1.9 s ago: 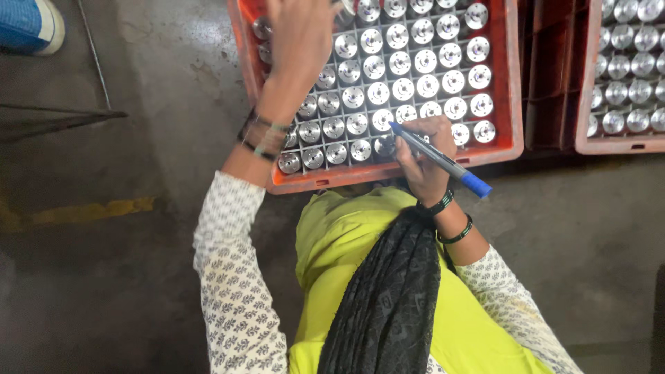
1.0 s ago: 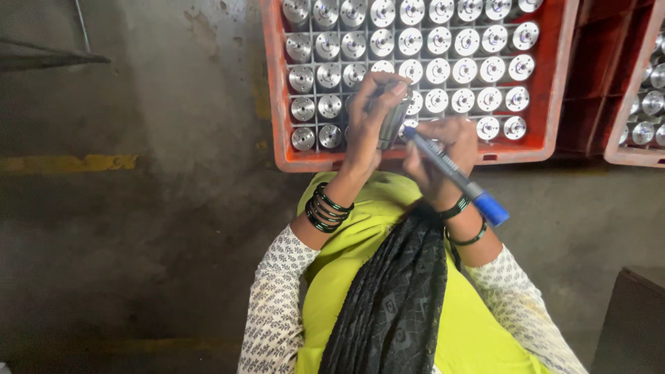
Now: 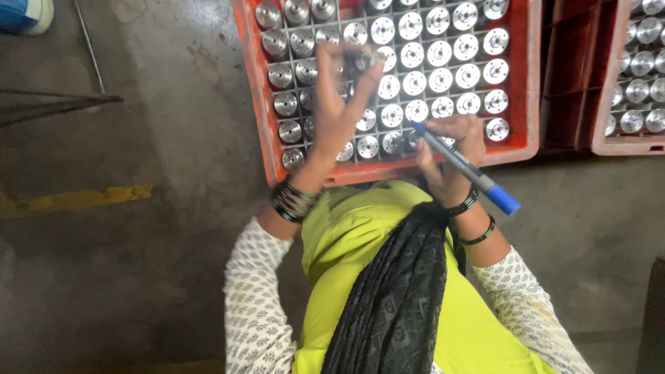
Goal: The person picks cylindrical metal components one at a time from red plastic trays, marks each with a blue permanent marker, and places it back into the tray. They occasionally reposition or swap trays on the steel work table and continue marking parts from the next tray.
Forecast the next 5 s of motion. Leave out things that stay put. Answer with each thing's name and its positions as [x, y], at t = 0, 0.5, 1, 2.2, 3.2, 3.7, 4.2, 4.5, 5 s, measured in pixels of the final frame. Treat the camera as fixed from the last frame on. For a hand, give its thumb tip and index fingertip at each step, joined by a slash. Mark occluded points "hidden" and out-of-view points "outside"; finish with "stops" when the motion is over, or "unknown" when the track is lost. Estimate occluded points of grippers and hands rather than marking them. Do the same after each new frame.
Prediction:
blue permanent marker: [467, 167] [468, 153] [463, 151] [449, 174] [483, 154] [474, 149] [476, 146] [478, 151] [478, 160]
steel cylinder: [361, 69] hidden hidden hidden hidden outside stops
steel cylinder: [380, 1] [380, 1] outside [374, 133] outside hidden hidden hidden hidden
steel cylinder: outside outside outside outside outside outside outside [355, 22] [373, 121]
right hand: [421, 140]/[432, 129] [426, 128]/[438, 118] [420, 126]/[435, 115] [403, 152]/[411, 140] [436, 126]/[449, 118] [428, 121]/[443, 112] [432, 118]/[443, 109] [433, 123]/[445, 115] [425, 141]/[439, 130]

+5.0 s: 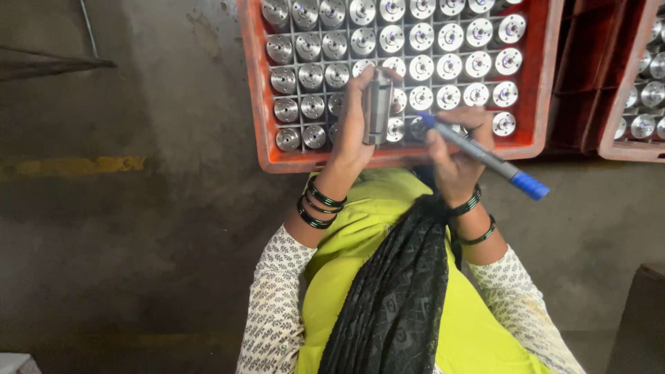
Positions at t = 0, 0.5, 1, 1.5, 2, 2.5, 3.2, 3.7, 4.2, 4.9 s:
blue permanent marker: [483, 155] [436, 183] [455, 158] [510, 150] [503, 150] [498, 148] [498, 148] [501, 149] [443, 178] [440, 180]
steel cylinder: [377, 107] [378, 115] [380, 116] [384, 62] outside hidden hidden hidden hidden hidden
steel cylinder: outside outside outside outside outside outside outside [385, 101] [382, 111] [380, 110]
left hand: [365, 71]/[390, 77] [374, 83]/[379, 84] [369, 78]/[382, 82] [402, 51]/[386, 31] outside outside outside [372, 68]/[396, 68] [375, 82]/[398, 77] [367, 74]/[384, 75]
right hand: [430, 131]/[445, 121] [397, 149]/[408, 138] [404, 136]/[418, 123] [459, 114]/[474, 107] [457, 111]/[477, 104] [454, 111]/[473, 102] [453, 113]/[471, 105] [440, 127]/[460, 120] [401, 142]/[415, 132] [401, 148]/[412, 138]

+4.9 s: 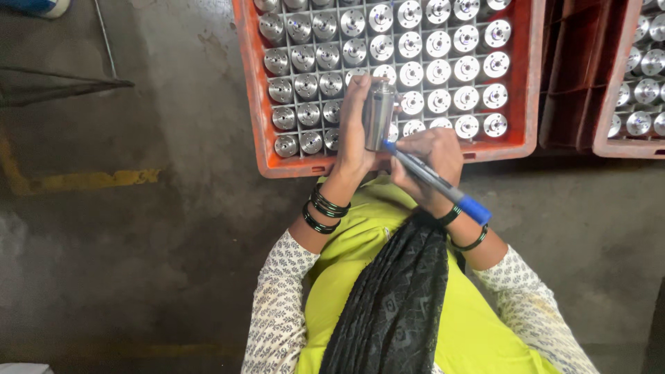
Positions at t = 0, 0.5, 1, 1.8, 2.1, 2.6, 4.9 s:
blue permanent marker: [436, 181] [526, 148] [514, 153] [514, 150] [517, 147] [467, 174] [512, 149]
steel cylinder: [378, 116] [405, 83] hidden hidden hidden hidden hidden
steel cylinder: outside outside outside [400, 45] [377, 75] [386, 122] hidden
left hand: [363, 82]/[380, 83] [396, 50]/[420, 50] outside unknown
right hand: [398, 151]/[407, 141] [479, 111]/[499, 108] [471, 114]/[493, 108] [469, 115]/[486, 108] [470, 115]/[485, 108] [417, 146]/[431, 136] [468, 114]/[489, 108]

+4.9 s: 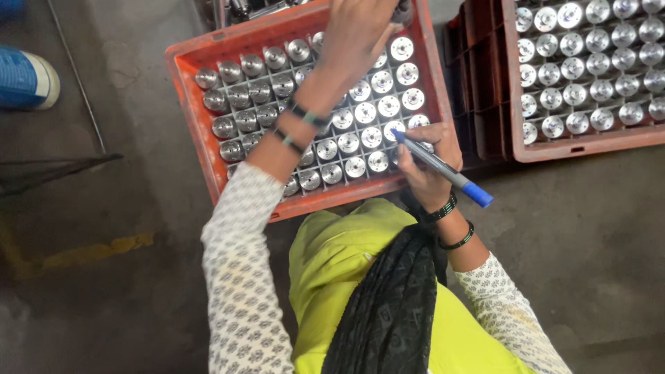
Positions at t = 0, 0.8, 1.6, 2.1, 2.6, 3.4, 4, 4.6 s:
blue permanent marker: [442, 167] [415, 192] [410, 193] [448, 183] [447, 172] [459, 158] [405, 180] [407, 195]
steel cylinder: [399, 12] [345, 153] [343, 154] [349, 125] [357, 89] [370, 28] stops
steel cylinder: [401, 49] [401, 49] [401, 49] [401, 49] [401, 49] [323, 132] [334, 160] [338, 156]
left hand: [400, 28]/[395, 1] [335, 130]/[344, 125] [324, 131]/[336, 125] [356, 114]/[345, 100] unknown
right hand: [399, 143]/[413, 136] [374, 175]/[380, 164] [365, 171]/[369, 161] [401, 157]/[413, 148] [405, 144]/[420, 136] [409, 142]/[421, 131] [357, 170]/[363, 159] [359, 177]/[365, 166]

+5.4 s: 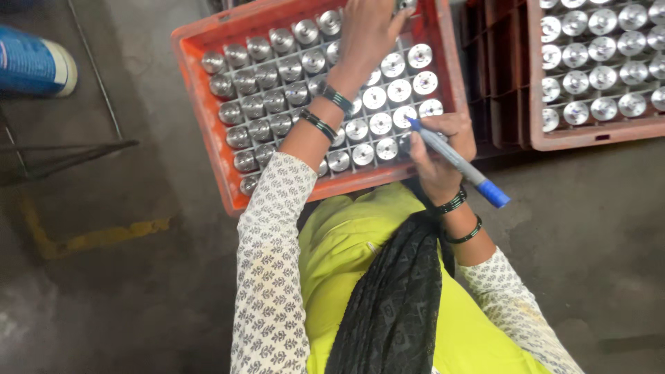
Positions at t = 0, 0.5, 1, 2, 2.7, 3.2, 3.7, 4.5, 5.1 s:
blue permanent marker: [457, 161] [451, 162] [458, 156] [416, 177] [438, 179] [491, 136] [485, 138] [486, 138] [440, 159]
steel cylinder: hidden hidden [337, 93] [343, 142] [348, 142] [414, 23] stops
steel cylinder: [360, 48] [360, 48] [360, 48] [360, 48] [360, 48] hidden hidden [333, 131] [341, 137]
left hand: [419, 8]/[396, 7] [399, 39]/outside [325, 74]/[323, 53] [327, 113]/[347, 114] [327, 109]/[350, 110] [430, 30]/[409, 6] [380, 43]/outside [318, 103]/[341, 98] [332, 112]/[345, 108]
right hand: [413, 134]/[427, 124] [408, 132]/[420, 125] [412, 128]/[425, 121] [366, 158]/[371, 148] [386, 163]/[397, 152] [440, 110]/[457, 103] [434, 113]/[450, 108] [428, 117]/[444, 111] [387, 147]/[397, 138]

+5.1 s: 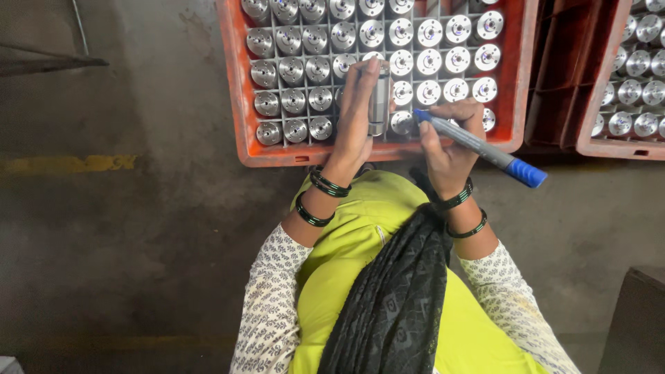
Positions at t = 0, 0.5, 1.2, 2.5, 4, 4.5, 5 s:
blue permanent marker: [480, 146] [470, 149] [442, 171] [531, 131] [530, 130] [453, 158] [446, 174]
steel cylinder: [377, 99] [380, 102] [383, 107] outside outside stops
steel cylinder: [401, 2] [401, 2] [401, 2] hidden [384, 81] [389, 112] [388, 111]
left hand: [371, 68]/[382, 68] [378, 70]/[385, 71] [378, 75]/[390, 76] [468, 13]/outside [373, 49]/[395, 46] [386, 86]/[398, 82] [383, 75]/[394, 74]
right hand: [423, 122]/[437, 114] [419, 124]/[432, 114] [398, 134]/[411, 123] [478, 94]/[496, 90] [476, 98]/[495, 92] [409, 129]/[422, 120] [401, 142]/[415, 132]

